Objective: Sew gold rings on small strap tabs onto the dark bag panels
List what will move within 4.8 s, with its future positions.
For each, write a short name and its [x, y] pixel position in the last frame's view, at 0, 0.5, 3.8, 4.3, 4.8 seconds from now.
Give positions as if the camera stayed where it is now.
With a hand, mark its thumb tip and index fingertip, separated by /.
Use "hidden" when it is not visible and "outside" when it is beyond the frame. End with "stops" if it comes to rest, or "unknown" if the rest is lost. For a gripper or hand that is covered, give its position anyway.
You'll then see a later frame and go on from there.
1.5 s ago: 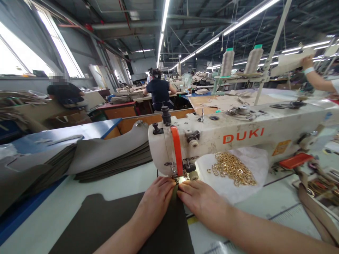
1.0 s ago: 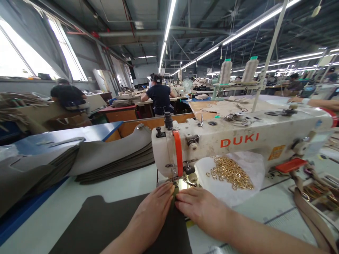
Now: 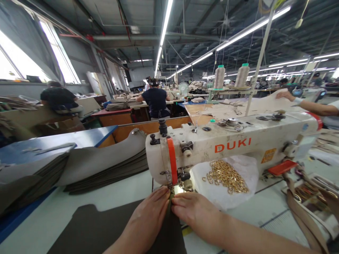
dark bag panel: [114, 231] [105, 243] outside outside outside
left hand: [164, 203]/[173, 196] [161, 212]/[170, 203] outside unknown
right hand: [175, 218]/[174, 217] [174, 228]/[173, 227] unknown

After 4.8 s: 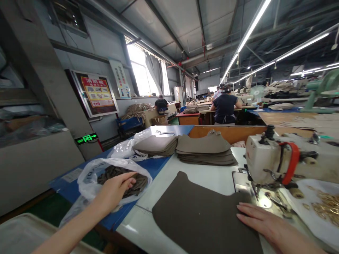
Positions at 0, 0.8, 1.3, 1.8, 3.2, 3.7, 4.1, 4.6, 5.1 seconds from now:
dark bag panel: [204, 217] [193, 194] stops
small dark strap tab: hidden [261, 216] [247, 198] [248, 198] [252, 200] [253, 204] [253, 205] [246, 202] [250, 207]
gold ring: hidden hidden hidden hidden [258, 201] [258, 204] [251, 204] [251, 203] [248, 207]
left hand: [132, 180]/[138, 177] [258, 215]/[256, 218] [247, 200]/[245, 201] [249, 201]/[247, 204] [248, 200]/[250, 205] [254, 204]/[249, 207] [256, 205]/[249, 206] [254, 203]/[248, 203] [243, 209]/[244, 209]
right hand: [257, 229]/[236, 219] [270, 222]/[266, 223] [313, 199]/[309, 206] [313, 198]/[301, 195] [258, 200]/[255, 200] [261, 203]/[257, 202] [255, 205]/[254, 205] [251, 201]/[254, 205] [250, 216]/[253, 211]

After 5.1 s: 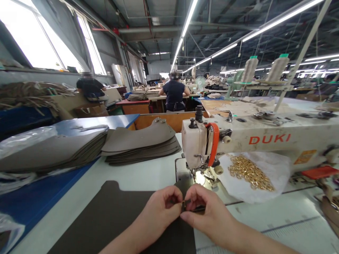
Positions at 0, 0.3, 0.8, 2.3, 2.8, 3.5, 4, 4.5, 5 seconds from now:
dark bag panel: [121, 219] [121, 219] [121, 219] [131, 226] [130, 228] [129, 227] [131, 224] [131, 219] [132, 220]
small dark strap tab: [186, 203] [184, 202] [186, 198] [192, 197] [192, 194] [193, 196] [193, 197] stops
left hand: [180, 208]/[181, 207] [181, 207]/[179, 206] [183, 203]/[180, 200] [189, 198]/[193, 204] [188, 196]/[192, 204] [189, 197]/[194, 203] [190, 195]/[194, 203] [191, 195]/[194, 204] [195, 196]/[195, 202]
right hand: [184, 216]/[188, 208] [189, 206]/[190, 210] [190, 203]/[189, 206] [189, 194]/[195, 198] [197, 192]/[196, 199] [199, 201]/[199, 207] [216, 243]/[207, 233] [195, 227]/[195, 226] [196, 227]/[196, 227]

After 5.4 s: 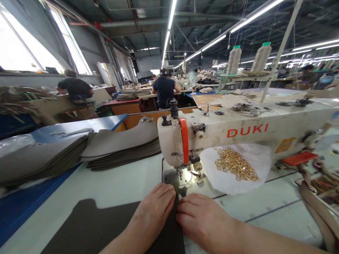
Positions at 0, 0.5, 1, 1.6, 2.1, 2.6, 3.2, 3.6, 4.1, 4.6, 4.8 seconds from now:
dark bag panel: [114, 229] [114, 228] [110, 229] [114, 227] [128, 203] [130, 199] [124, 210] [124, 210] [126, 208] [128, 204] [126, 204]
small dark strap tab: [177, 199] [177, 198] [177, 194] [177, 192] [180, 176] [180, 175] [180, 177] stops
left hand: [176, 196]/[178, 201] [177, 198]/[178, 202] [176, 195]/[178, 201] [175, 192]/[179, 199] [179, 175]/[182, 181] [178, 173]/[181, 177] [176, 181]/[182, 179] [175, 186]/[179, 177] [175, 186]/[182, 179] stops
right hand: [179, 226]/[180, 226] [179, 224]/[178, 224] [181, 216]/[176, 208] [182, 212]/[179, 207] [187, 191]/[182, 189] [186, 191]/[182, 188] [185, 200]/[181, 196] [185, 200]/[182, 197] [183, 199]/[183, 197] stops

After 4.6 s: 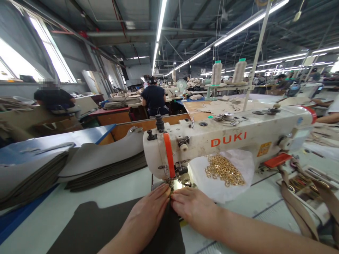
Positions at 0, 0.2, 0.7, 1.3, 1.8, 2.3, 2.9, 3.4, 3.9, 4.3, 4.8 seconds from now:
dark bag panel: [113, 229] [111, 229] [111, 234] [110, 238] [108, 241] [108, 243] [106, 245] [104, 247] [105, 246] [108, 242] [109, 240]
left hand: [166, 201]/[173, 193] [165, 200]/[174, 193] [168, 189]/[171, 193] [168, 189]/[172, 196] [169, 189]/[171, 195] [170, 190]/[172, 195] [170, 189]/[172, 196] [169, 189]/[171, 197] [168, 189]/[171, 196] [167, 193]/[173, 195] [168, 192]/[174, 194]
right hand: [174, 213]/[173, 211] [175, 213]/[174, 212] [176, 212]/[172, 208] [175, 210]/[170, 208] [176, 209]/[170, 207] [176, 204]/[172, 201] [177, 202]/[175, 203] [177, 201]/[174, 202] [177, 200]/[173, 201] [176, 209]/[175, 209] [176, 209]/[173, 208]

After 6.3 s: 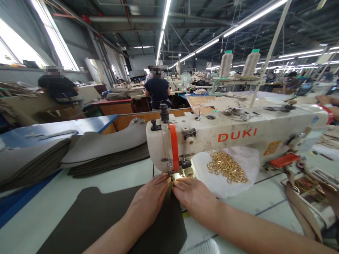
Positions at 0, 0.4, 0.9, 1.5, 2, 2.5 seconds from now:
dark bag panel: [112, 219] [111, 220] [96, 242] outside outside outside
small dark strap tab: [172, 181] [172, 181] [168, 198] [163, 222] [162, 223] [166, 222]
left hand: [166, 187]/[174, 182] [167, 187]/[174, 183] [159, 206]/[169, 199] [154, 227]/[160, 225] [153, 229]/[160, 228] [148, 237]/[154, 214]
right hand: [175, 197]/[175, 197] [176, 198]/[175, 197] [171, 219]/[170, 217] [170, 226]/[166, 226] [167, 223]/[167, 225] [177, 222]/[174, 229]

